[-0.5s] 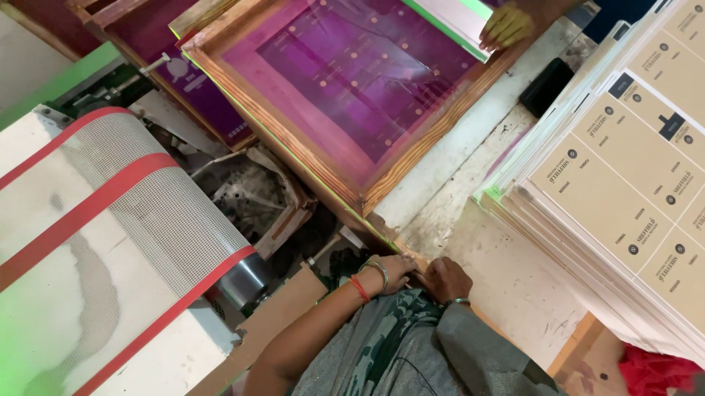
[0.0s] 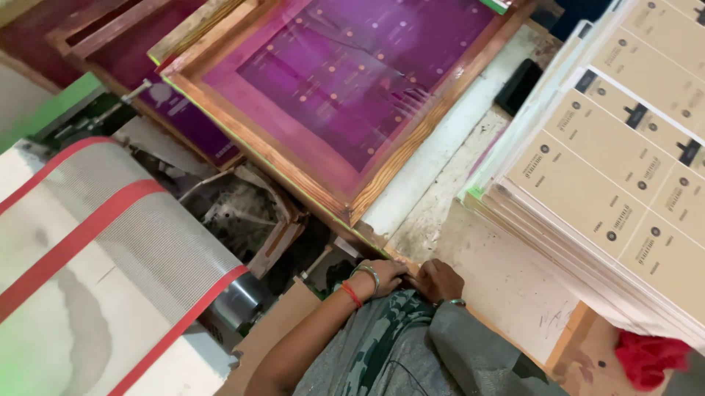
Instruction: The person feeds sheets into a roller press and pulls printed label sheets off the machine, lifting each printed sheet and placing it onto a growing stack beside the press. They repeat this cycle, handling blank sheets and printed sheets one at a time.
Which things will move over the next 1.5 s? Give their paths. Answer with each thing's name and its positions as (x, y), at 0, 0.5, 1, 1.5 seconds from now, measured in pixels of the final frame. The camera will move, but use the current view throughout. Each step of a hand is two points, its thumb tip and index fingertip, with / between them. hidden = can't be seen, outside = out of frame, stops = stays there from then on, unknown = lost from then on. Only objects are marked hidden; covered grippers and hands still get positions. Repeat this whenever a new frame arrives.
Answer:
printed label sheet: hidden hidden (368, 60) (370, 77)
left hand: (400, 282)/(407, 274) (401, 281)/(410, 267) (398, 285)/(408, 266) (361, 289)/(362, 274)
right hand: (410, 279)/(424, 275) (414, 278)/(430, 272) (414, 265)/(419, 265) (377, 168)/(379, 176)

